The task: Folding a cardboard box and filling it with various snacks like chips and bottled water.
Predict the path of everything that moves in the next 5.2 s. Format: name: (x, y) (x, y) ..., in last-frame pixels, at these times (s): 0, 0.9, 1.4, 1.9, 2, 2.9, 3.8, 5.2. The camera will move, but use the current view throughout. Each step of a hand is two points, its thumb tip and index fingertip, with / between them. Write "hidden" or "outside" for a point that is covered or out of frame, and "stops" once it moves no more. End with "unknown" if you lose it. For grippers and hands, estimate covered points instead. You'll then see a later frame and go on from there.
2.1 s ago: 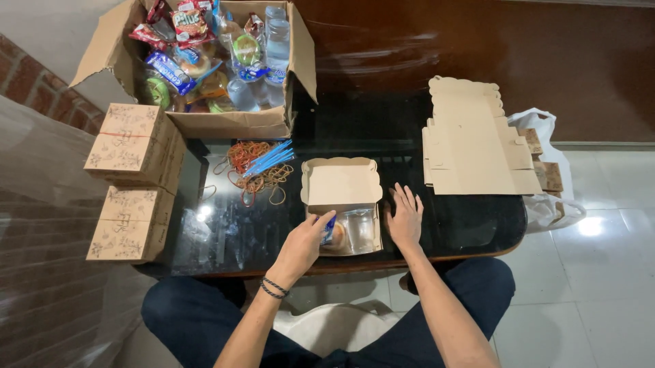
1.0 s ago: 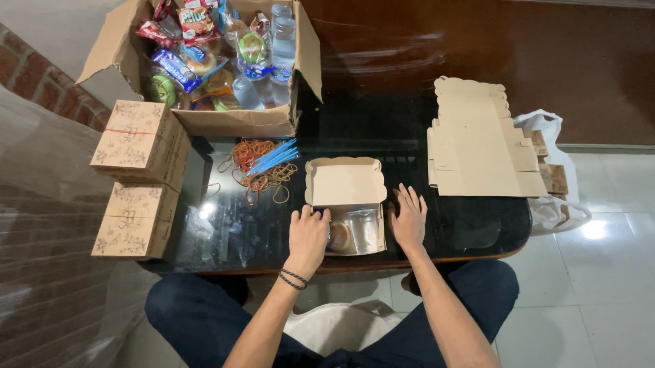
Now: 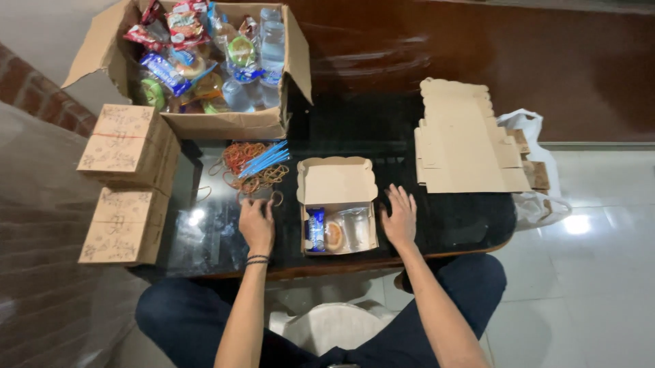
small floral-print cardboard snack box: (339, 208) (339, 207) (343, 228) (338, 229) stops
left hand: (270, 202)/(266, 204) (297, 169)/(306, 175) (321, 229)/(310, 201) (291, 233)/(305, 224) (288, 236)/(306, 225) (314, 249)/(304, 238) (309, 246)/(324, 258) (305, 238)/(310, 250)
right hand: (382, 206)/(385, 191) (360, 182)/(361, 166) (384, 221)/(366, 195) (385, 236)/(364, 218) (381, 240)/(367, 223) (379, 243)/(381, 233) (374, 244)/(376, 237) (371, 244)/(376, 235)

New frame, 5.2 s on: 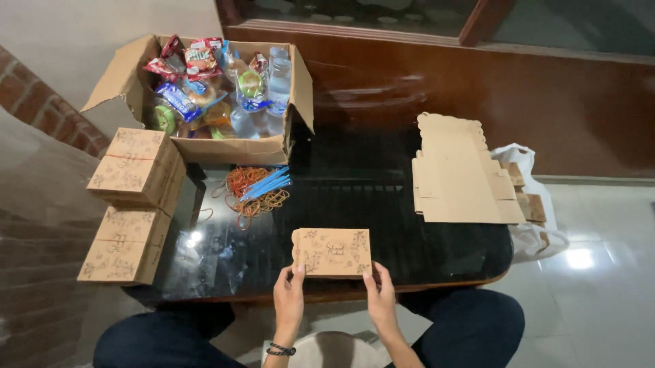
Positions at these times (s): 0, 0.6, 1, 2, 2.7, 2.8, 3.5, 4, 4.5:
small floral-print cardboard snack box: (333, 252) (335, 252) (335, 253) (326, 235) stops
left hand: (301, 264)/(307, 276) (300, 267)/(299, 253) (299, 264)/(297, 257) (286, 250)/(290, 263) (286, 244)/(291, 260) (288, 244)/(296, 258) (295, 248)/(315, 264) (292, 247)/(310, 265) (285, 245)/(307, 257)
right hand: (367, 272)/(372, 263) (367, 272)/(378, 257) (362, 269)/(369, 254) (351, 243)/(354, 233) (358, 243)/(359, 230) (357, 244)/(358, 230) (357, 245)/(358, 238) (364, 237)/(366, 228) (359, 245)/(371, 231)

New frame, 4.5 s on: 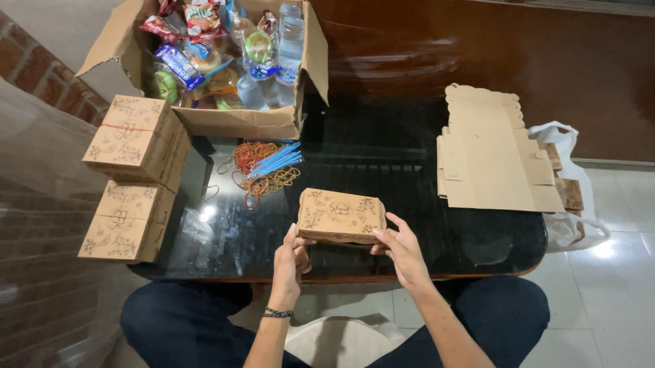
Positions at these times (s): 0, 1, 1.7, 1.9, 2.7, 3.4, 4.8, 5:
left hand: (293, 228)/(317, 241) (300, 214)/(298, 234) (302, 222)/(300, 242) (302, 221)/(300, 239) (298, 214)/(298, 231) (301, 213)/(307, 230) (306, 221)/(302, 236) (308, 219)/(302, 235)
right hand: (374, 230)/(388, 214) (371, 229)/(373, 218) (369, 231)/(375, 217) (369, 231)/(376, 216) (372, 223)/(371, 216) (377, 221)/(374, 213) (371, 230)/(374, 223) (371, 230)/(370, 226)

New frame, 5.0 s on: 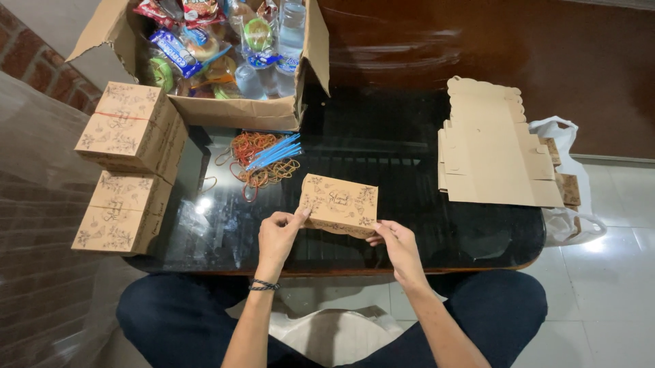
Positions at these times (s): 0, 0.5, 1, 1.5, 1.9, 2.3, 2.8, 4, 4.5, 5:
left hand: (308, 212)/(302, 228) (304, 215)/(300, 228) (306, 213)/(298, 220) (311, 211)/(299, 220) (311, 210)/(300, 220) (313, 209)/(301, 219) (311, 214)/(300, 215) (314, 197)/(301, 179) (366, 216)/(387, 175) (376, 198)/(393, 169)
right hand: (373, 223)/(372, 219) (371, 223)/(372, 224) (373, 221)/(371, 224) (370, 220)/(372, 219) (370, 217)/(373, 216) (368, 218)/(373, 215) (366, 223)/(370, 222) (365, 222)/(373, 197) (370, 226)/(391, 175) (369, 217)/(378, 188)

